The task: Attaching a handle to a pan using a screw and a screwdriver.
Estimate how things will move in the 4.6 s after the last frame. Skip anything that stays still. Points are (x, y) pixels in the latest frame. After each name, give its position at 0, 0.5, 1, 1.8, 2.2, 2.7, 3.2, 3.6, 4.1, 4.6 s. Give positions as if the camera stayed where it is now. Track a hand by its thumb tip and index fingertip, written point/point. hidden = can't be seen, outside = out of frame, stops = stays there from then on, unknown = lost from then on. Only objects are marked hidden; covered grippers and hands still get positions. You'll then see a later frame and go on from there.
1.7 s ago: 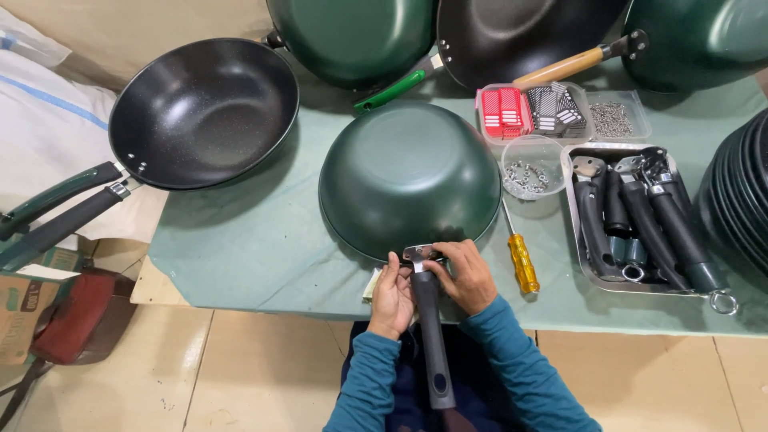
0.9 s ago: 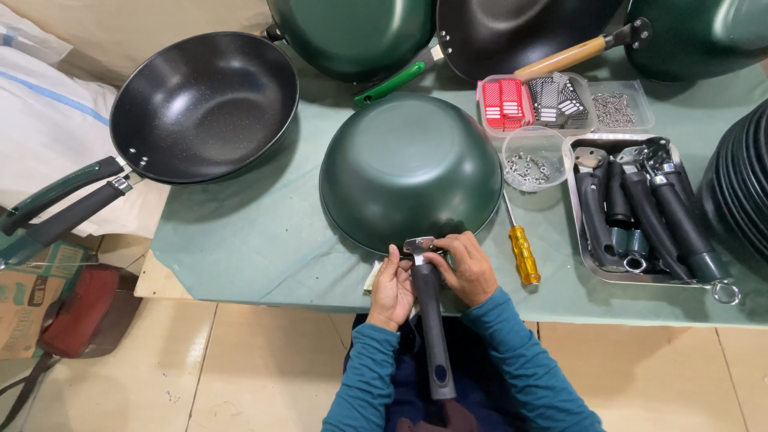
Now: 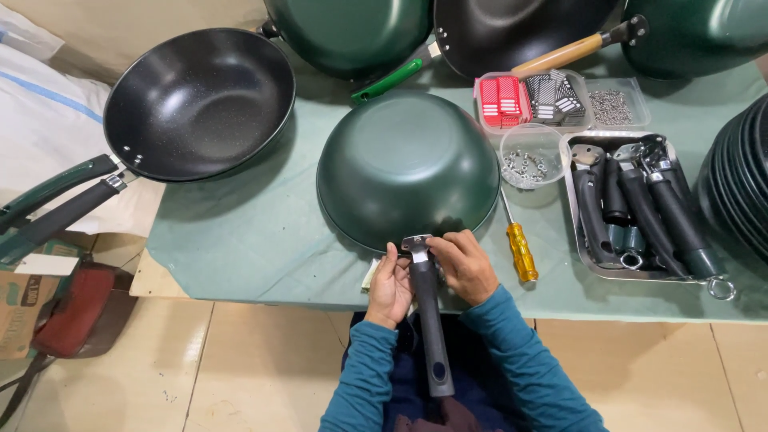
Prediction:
left hand: (390, 243)/(402, 253) (391, 242)/(402, 255) (391, 243)/(399, 258) (393, 243)/(399, 261) (393, 242)/(400, 261) (393, 243)/(401, 259) (393, 243)/(402, 256) (393, 242)/(405, 251) (395, 245)/(412, 246) (395, 245)/(412, 241)

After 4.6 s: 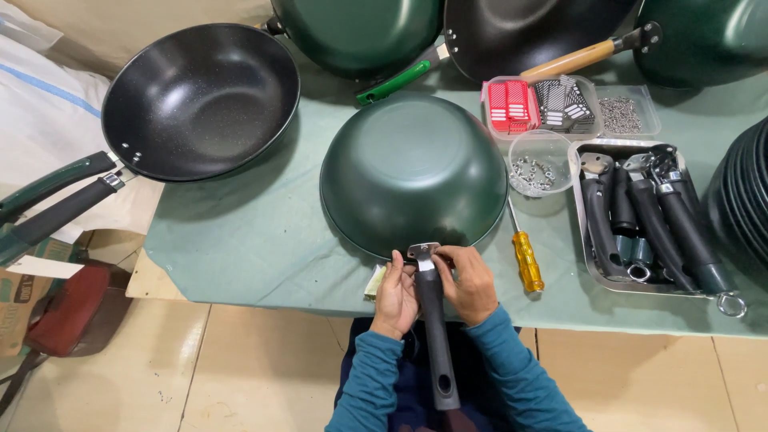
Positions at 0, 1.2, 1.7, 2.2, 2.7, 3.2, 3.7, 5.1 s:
black pan handle with metal bracket: (436, 326) (435, 327) (435, 327) (434, 326) (437, 323) (438, 320) (440, 320) (423, 246)
left hand: (397, 252)/(414, 249) (397, 253)/(413, 250) (397, 252)/(412, 252) (397, 250)/(411, 256) (402, 256)/(410, 258) (415, 273)/(398, 257) (439, 280)/(424, 254) (531, 156)/(529, 157)
right hand: (434, 254)/(439, 251) (438, 253)/(443, 250) (437, 252)/(441, 253) (436, 254)/(441, 255) (438, 254)/(444, 252) (443, 256)/(447, 254) (447, 256)/(450, 255) (543, 167)/(542, 169)

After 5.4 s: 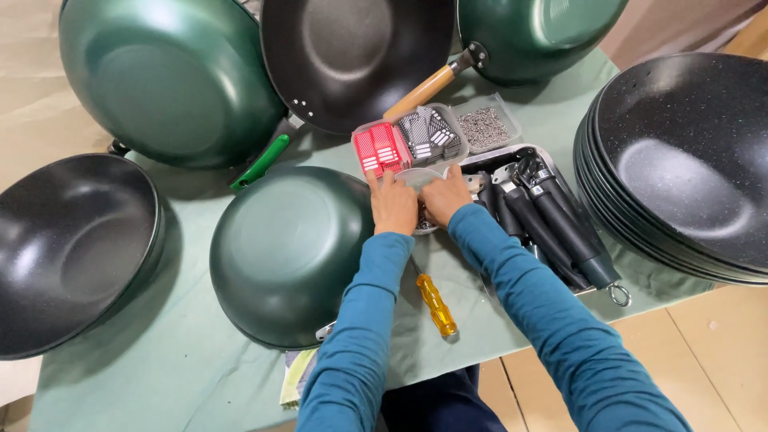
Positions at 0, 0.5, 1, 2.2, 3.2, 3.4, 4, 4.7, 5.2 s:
dark green wok: (295, 256) (295, 256) (295, 256) (295, 256) (295, 256) (295, 256) (295, 256) (286, 253) (276, 259)
black pan handle with metal bracket: (326, 331) (326, 331) (326, 331) (326, 331) (326, 331) (326, 331) (346, 406) (347, 412) (339, 428)
small silver screw: hidden hidden hidden (333, 306) (346, 344) (349, 344) (342, 364) (358, 348) hidden
left hand: (407, 196)/(407, 197) (407, 195)/(406, 197) (409, 204)/(406, 197) (328, 310)/(323, 307) (288, 370)/(300, 352) (292, 374)/(298, 351) (313, 407)/(305, 374) (321, 402)/(325, 379) (303, 415)/(313, 392)
right hand: (428, 202)/(428, 202) (429, 201)/(428, 207) (424, 205)/(428, 206) (333, 309)/(331, 294) (349, 345)/(349, 336) (349, 344)/(349, 336) (344, 367)/(339, 358) (362, 353)/(357, 345) (321, 348)/(319, 344)

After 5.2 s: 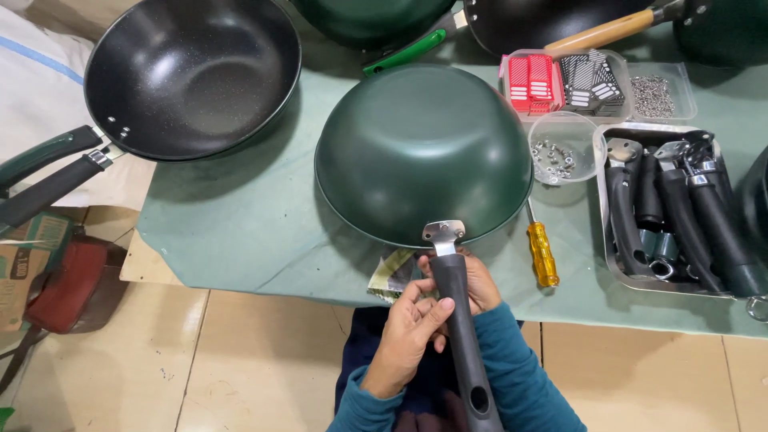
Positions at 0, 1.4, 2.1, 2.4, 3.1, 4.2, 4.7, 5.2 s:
left hand: (450, 300)/(447, 287) (424, 261)/(422, 264) (424, 254)/(428, 263) stops
right hand: (437, 255)/(435, 251) (430, 263)/(425, 254) (443, 269)/(443, 251) (448, 269)/(447, 259) (446, 271)/(441, 262) (424, 260)/(423, 262) (420, 258)/(424, 260) (427, 265)/(428, 260)

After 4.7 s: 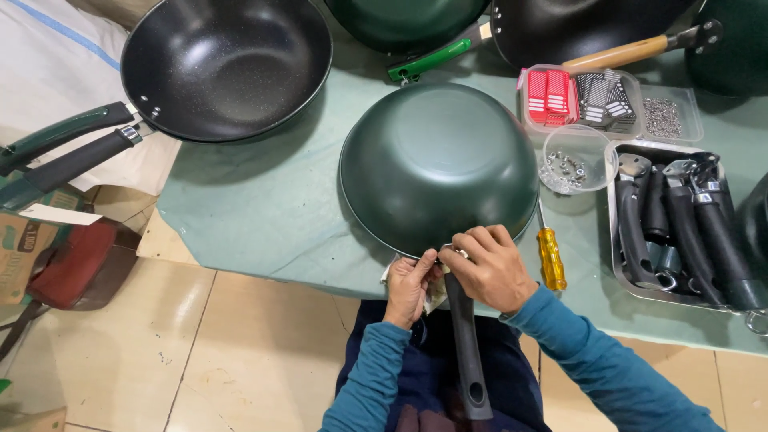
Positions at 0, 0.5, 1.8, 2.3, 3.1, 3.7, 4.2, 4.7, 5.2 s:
right hand: (441, 253)/(445, 256) (450, 259)/(449, 255) (452, 250)/(454, 248) (448, 250)/(451, 246) (447, 254)/(454, 248) (445, 257)/(455, 251) (453, 269)/(454, 251) (451, 254)/(449, 252) (452, 255)/(448, 253)

